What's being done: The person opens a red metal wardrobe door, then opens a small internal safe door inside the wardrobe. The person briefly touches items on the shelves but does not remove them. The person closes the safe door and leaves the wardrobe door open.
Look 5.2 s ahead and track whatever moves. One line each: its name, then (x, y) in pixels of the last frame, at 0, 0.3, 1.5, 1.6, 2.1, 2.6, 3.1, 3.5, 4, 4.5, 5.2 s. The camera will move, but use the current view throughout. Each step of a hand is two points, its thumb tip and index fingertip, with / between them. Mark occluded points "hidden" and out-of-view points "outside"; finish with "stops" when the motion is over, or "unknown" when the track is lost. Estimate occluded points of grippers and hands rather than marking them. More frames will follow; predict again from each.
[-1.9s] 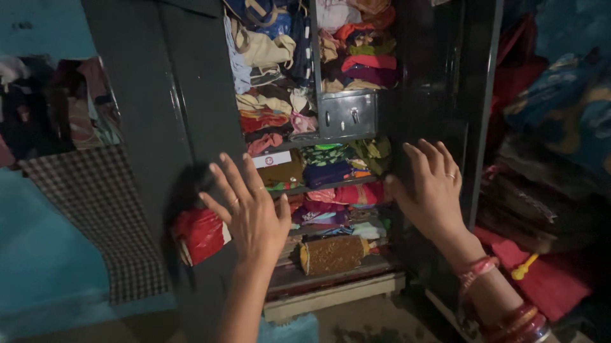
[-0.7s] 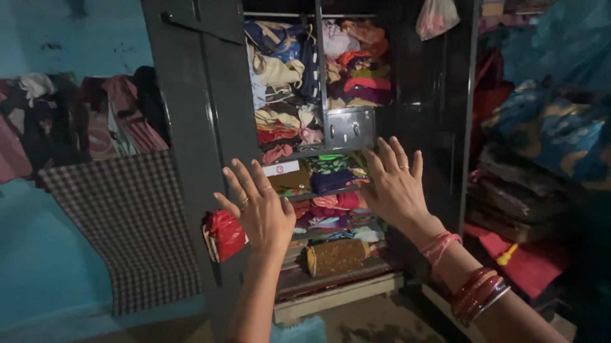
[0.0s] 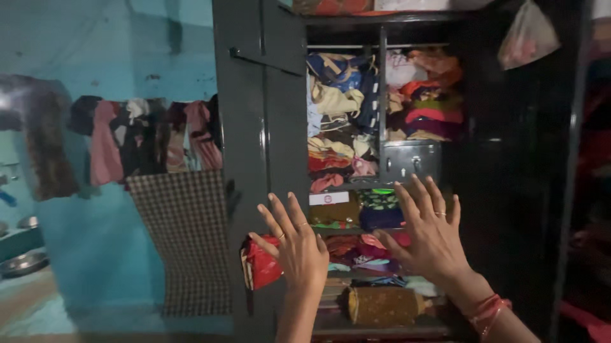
dark metal wardrobe door: (520, 171) (520, 171) (520, 171) (520, 171) (520, 171) (520, 171) (520, 171) (520, 171) (515, 144) (493, 135) (475, 130)
left hand: (313, 238)/(288, 197) (329, 232)/(302, 190) (338, 208)/(318, 179) (339, 207)/(320, 178) (366, 177)/(354, 152) (392, 173)/(382, 152) (386, 166)/(378, 148) (403, 161)/(402, 151) (407, 157)/(410, 152) (442, 155)/(444, 150) (460, 156)/(463, 151)
right hand: (380, 235)/(399, 182) (389, 221)/(406, 174) (412, 203)/(424, 171) (411, 200)/(424, 169) (412, 171)/(424, 148) (431, 167)/(444, 144) (460, 165)/(475, 148) (491, 169)/(506, 152) (565, 194)/(581, 177) (565, 185)/(580, 175) (588, 203)/(596, 183)

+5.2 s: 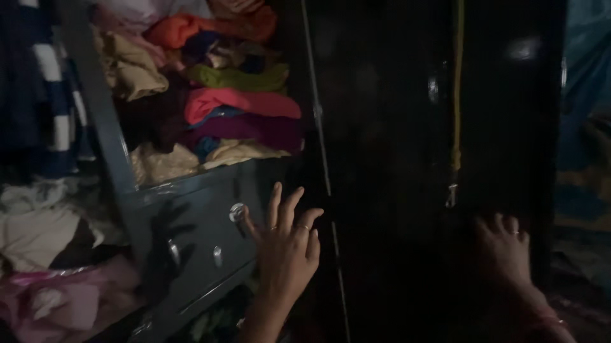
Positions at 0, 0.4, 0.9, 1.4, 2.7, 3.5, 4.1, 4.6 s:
dark metal wardrobe door: (439, 181) (396, 183) (260, 131) stops
left hand: (315, 231)/(317, 215) (237, 221)/(222, 181) (147, 199)/(147, 159) (160, 200)/(155, 168) (152, 182)/(145, 162) (145, 176)/(142, 170) (127, 164)/(116, 157) (128, 168)/(123, 165)
right hand: (483, 251)/(480, 216) (478, 235)/(478, 208) unknown

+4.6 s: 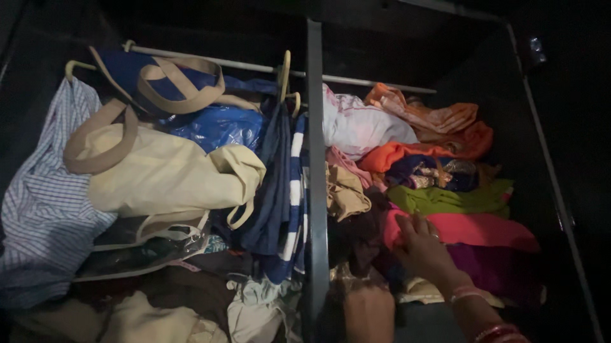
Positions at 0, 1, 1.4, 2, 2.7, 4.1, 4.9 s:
left hand: (382, 296)/(377, 290) (329, 224)/(330, 181) (255, 197)/(241, 145) outside/(237, 301) outside outside outside/(495, 320)
right hand: (396, 245)/(399, 211) (344, 206)/(343, 173) (273, 209)/(275, 166) (258, 322)/(254, 269) outside outside outside

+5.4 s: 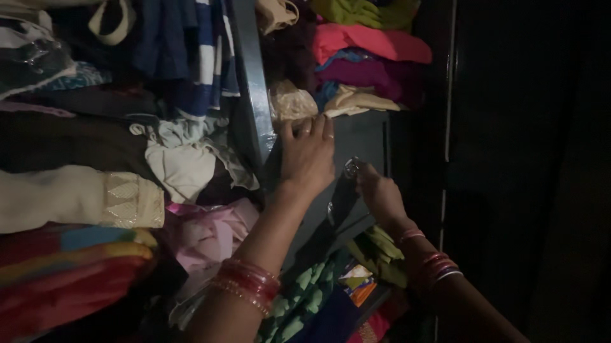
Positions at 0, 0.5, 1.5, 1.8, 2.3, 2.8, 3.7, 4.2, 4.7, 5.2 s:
small grey safe door: (342, 183) (342, 183) (342, 183) (342, 183) (342, 183) (342, 183) (342, 183) (342, 183) (340, 173) (359, 176)
silver safe keys: (355, 170) (353, 173) (358, 171) (358, 171) (355, 170) (354, 171) (350, 172) (365, 174) (392, 179) (392, 179)
left hand: (327, 159)/(325, 119) (330, 155)/(319, 117) (335, 145)/(323, 117) (333, 149)/(321, 115) (332, 138)/(321, 115) (330, 140)/(318, 116) (364, 128)/(319, 133) (360, 132)/(320, 118) (363, 134)/(322, 112) (375, 115)/(334, 131)
right hand: (362, 178)/(360, 165) (355, 186)/(360, 170) (366, 180)/(361, 171) (360, 181)/(361, 172) (352, 171)/(349, 180) (358, 177)/(354, 171) (366, 181)/(357, 172) (320, 187)/(321, 164) (301, 212)/(307, 200) (336, 206)/(337, 209)

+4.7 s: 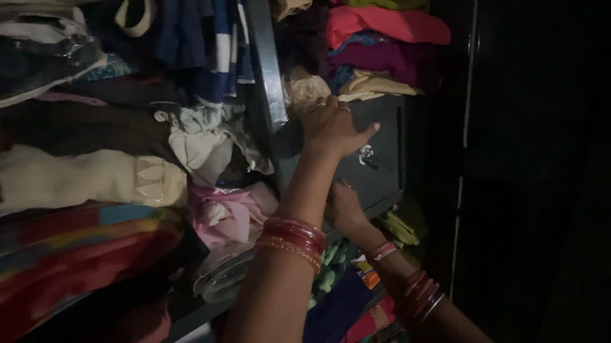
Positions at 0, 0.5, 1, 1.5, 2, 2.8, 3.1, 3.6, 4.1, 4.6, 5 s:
small grey safe door: (355, 167) (373, 168) (382, 165) (387, 162) (394, 171) (434, 190) (443, 192) (459, 188) (473, 179) (479, 179) (488, 179)
left hand: (377, 127)/(339, 107) (388, 108)/(350, 124) (382, 129)/(346, 115) (381, 109)/(357, 117) (394, 106)/(393, 117) (447, 115)/(435, 152) (456, 121)/(436, 157) (482, 143)/(460, 134) (525, 170)/(525, 140) (542, 176)/(548, 161) (547, 217)/(578, 182)
right hand: (317, 202)/(323, 191) (350, 195)/(351, 198) (361, 190)/(368, 206) (370, 190)/(376, 210) (398, 197)/(395, 216) (439, 183)/(435, 176) (437, 183)/(444, 164) (469, 178)/(482, 137) (542, 174)/(553, 133) (557, 168)/(567, 126) (583, 168)/(600, 127)

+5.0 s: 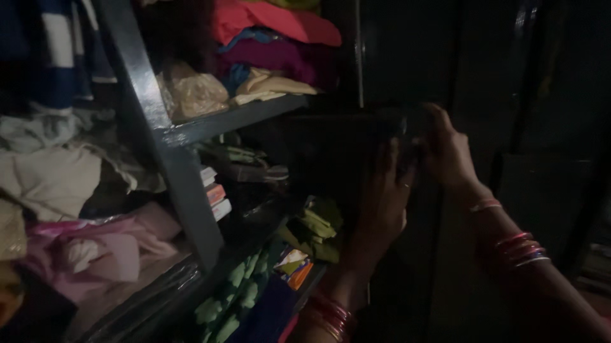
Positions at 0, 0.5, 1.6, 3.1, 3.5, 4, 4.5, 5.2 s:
small grey safe door: (351, 160) (351, 154) (343, 149) (330, 154) stops
left hand: (399, 190)/(416, 155) (396, 215)/(411, 184) (322, 207)/(328, 170) (282, 231)/(271, 205) (272, 238)/(264, 214) (268, 235)/(262, 214) (281, 222)/(269, 197) (282, 227)/(265, 205)
right hand: (420, 140)/(428, 102) (415, 134)/(423, 96) (399, 152)/(395, 146) (254, 191)/(248, 162) (227, 187)/(243, 155) (235, 173)/(245, 167) (237, 168)/(240, 161) (210, 188)/(219, 168)

